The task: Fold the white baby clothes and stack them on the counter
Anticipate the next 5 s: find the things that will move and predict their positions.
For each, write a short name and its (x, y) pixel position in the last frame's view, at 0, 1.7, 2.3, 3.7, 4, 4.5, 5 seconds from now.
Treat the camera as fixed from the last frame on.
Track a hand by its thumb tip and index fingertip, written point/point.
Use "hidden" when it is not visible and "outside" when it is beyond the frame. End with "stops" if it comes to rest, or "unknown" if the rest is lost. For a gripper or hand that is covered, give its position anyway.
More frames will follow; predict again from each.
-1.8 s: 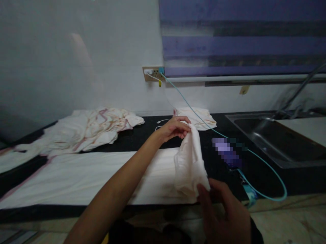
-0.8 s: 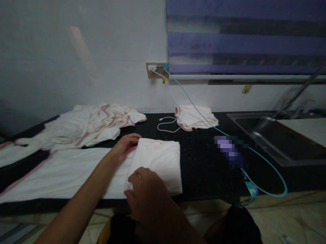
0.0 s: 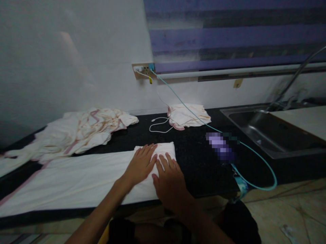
white baby pants with pink trim: (104, 179) (131, 174) (130, 173) (150, 174) (138, 176) (127, 179) (128, 180)
left hand: (156, 156)/(158, 147) (193, 157)/(198, 151) (191, 157)/(192, 154) (191, 144)/(195, 138) (180, 143)/(186, 134) (139, 152)/(143, 150) (116, 160)/(122, 145)

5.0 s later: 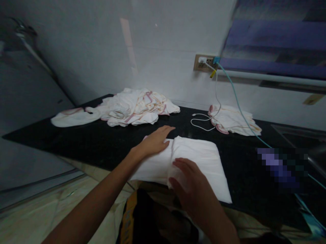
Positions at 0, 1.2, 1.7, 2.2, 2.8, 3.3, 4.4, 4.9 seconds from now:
white baby pants with pink trim: (181, 163) (203, 168) (209, 169) (233, 175) (208, 173) (211, 187) (234, 208) (218, 171)
left hand: (168, 141)/(173, 129) (222, 157)/(212, 149) (214, 150)/(209, 153) unknown

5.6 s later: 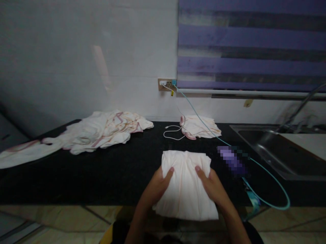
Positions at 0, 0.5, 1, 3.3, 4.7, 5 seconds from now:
white baby pants with pink trim: (186, 184) (186, 183) (186, 183) (198, 127) (197, 125) (201, 124)
left hand: (173, 165)/(172, 160) (174, 166)/(172, 161) (175, 167)/(174, 162) (199, 119)/(198, 117) (196, 120)/(197, 119) (188, 130)/(188, 131)
right hand: (197, 165)/(193, 163) (196, 166)/(193, 163) (196, 166)/(193, 163) (197, 121)/(197, 118) (198, 119)/(199, 116) (196, 122)/(196, 119)

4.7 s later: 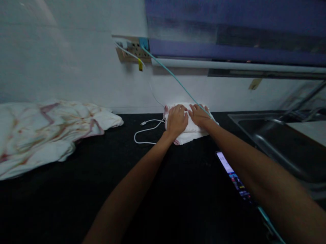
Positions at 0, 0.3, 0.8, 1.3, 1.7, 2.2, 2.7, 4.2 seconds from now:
left hand: (187, 114)/(188, 112) (174, 133)/(174, 132) (166, 135)/(166, 144) (164, 138)/(165, 147) (163, 137)/(164, 146) (164, 139)/(165, 146) (164, 138)/(164, 146) (101, 137)/(102, 144)
right hand: (189, 112)/(190, 106) (187, 116)/(187, 112) (168, 133)/(166, 139) (167, 134)/(164, 140) (166, 137)/(163, 139) (167, 136)/(165, 140) (166, 136)/(164, 140) (155, 149)/(155, 149)

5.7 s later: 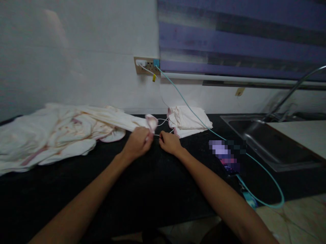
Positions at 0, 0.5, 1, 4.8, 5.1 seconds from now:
white long-sleeved baby garment: (115, 122) (127, 137) (132, 144) (133, 151) (132, 152)
left hand: (150, 136)/(148, 140) (176, 164)/(172, 162) (126, 134)/(120, 133) (160, 145)/(155, 150) (147, 141)/(139, 146)
right hand: (161, 139)/(162, 139) (157, 141)/(155, 135) unknown

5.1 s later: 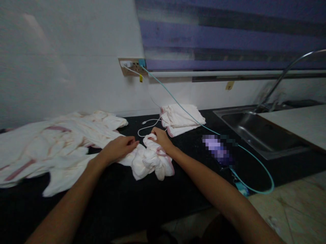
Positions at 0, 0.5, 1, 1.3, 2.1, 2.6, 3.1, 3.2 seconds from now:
white long-sleeved baby garment: (125, 156) (127, 163) (138, 182) (140, 175) (132, 160) stops
left hand: (140, 143)/(132, 148) (145, 158)/(138, 163) (165, 210)/(160, 199) (174, 190)/(172, 178) (160, 154)/(156, 155) (155, 148)/(155, 140) (147, 145)/(142, 149) (149, 147)/(139, 151)

